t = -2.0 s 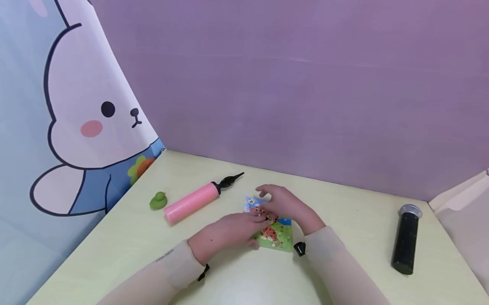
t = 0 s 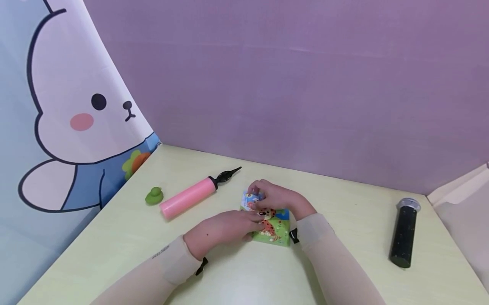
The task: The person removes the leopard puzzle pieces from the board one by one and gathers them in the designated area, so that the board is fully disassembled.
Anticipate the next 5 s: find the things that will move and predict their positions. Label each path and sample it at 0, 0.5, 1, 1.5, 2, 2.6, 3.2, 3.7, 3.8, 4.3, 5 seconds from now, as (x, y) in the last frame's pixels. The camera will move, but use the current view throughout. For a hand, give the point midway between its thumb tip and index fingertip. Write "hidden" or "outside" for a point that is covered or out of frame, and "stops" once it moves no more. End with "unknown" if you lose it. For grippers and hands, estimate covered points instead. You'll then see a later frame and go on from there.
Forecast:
puzzle piece with sky and leopard ear: (250, 200) (251, 199) (251, 199) (256, 196) (281, 187) (303, 204) (304, 208) (304, 210) (304, 210) (304, 210) hidden
left hand: (256, 233) (257, 233) (257, 232) (258, 233) (257, 233) (257, 233) (258, 233) (257, 233) (257, 233) (257, 227) (250, 203)
right hand: (249, 201) (249, 200) (249, 198) (256, 192) (281, 182) (301, 199) (299, 200) (296, 190) (292, 188) (269, 191) (261, 198)

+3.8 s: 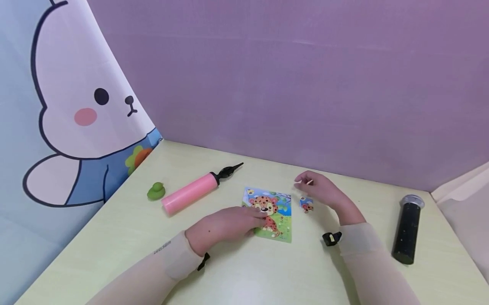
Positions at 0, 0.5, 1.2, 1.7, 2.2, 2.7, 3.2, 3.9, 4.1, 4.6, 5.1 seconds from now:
left hand: (259, 229) (259, 223) (251, 199) stops
right hand: (294, 185) (271, 187) (263, 194) (262, 198) (260, 199) (259, 199) (259, 198) (261, 197) stops

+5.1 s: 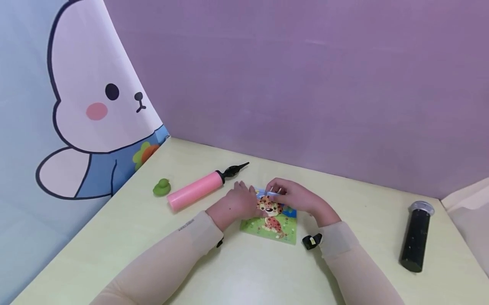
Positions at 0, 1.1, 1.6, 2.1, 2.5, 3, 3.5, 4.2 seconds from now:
puzzle piece with leopard forehead: (270, 199) (301, 186) (322, 193) (333, 206) (329, 209) stops
right hand: (267, 195) (297, 183) (321, 192) (330, 204) (326, 207) (325, 207) (325, 206) (298, 191)

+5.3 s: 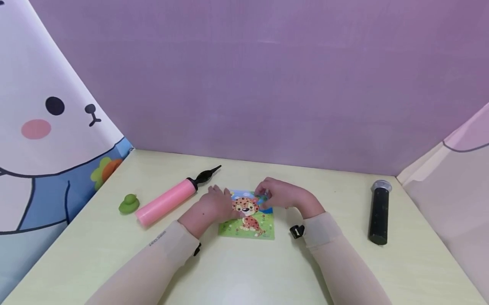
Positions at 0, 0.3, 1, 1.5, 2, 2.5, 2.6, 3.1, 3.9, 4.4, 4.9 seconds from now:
blue-green corner puzzle piece: (264, 202) (264, 202) (264, 201) (264, 200) (264, 198) (273, 183) (283, 180) (323, 187) (323, 203) stops
right hand: (256, 203) (255, 203) (259, 202) (259, 201) (256, 202) (269, 184) (279, 179) (318, 183) (320, 202) (320, 202) (319, 198)

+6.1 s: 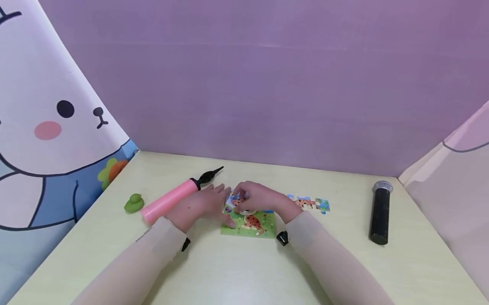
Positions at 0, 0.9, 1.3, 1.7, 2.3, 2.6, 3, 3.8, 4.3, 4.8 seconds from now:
puzzle piece with grass and leopard cheek: (235, 209) (233, 208) (233, 207) (234, 205) (233, 205) (232, 205) (233, 204) (256, 188) (279, 190) (287, 209)
right hand: (233, 202) (231, 211) (231, 210) (231, 210) (231, 208) (231, 208) (232, 205) (254, 187) (273, 190) (283, 206)

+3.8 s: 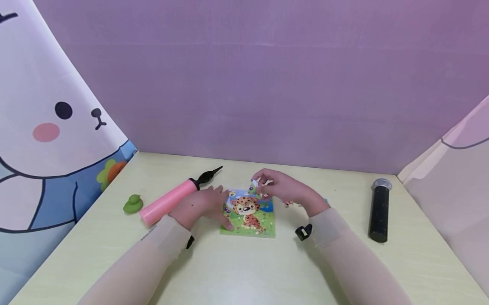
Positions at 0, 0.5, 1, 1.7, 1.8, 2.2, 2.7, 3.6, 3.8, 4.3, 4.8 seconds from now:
puzzle piece with grass and leopard cheek: (255, 187) (278, 190) (286, 208) (288, 214) stops
right hand: (253, 186) (273, 190) (282, 205) (282, 209) (282, 206) (279, 192) (259, 189) (243, 201) (242, 206) stops

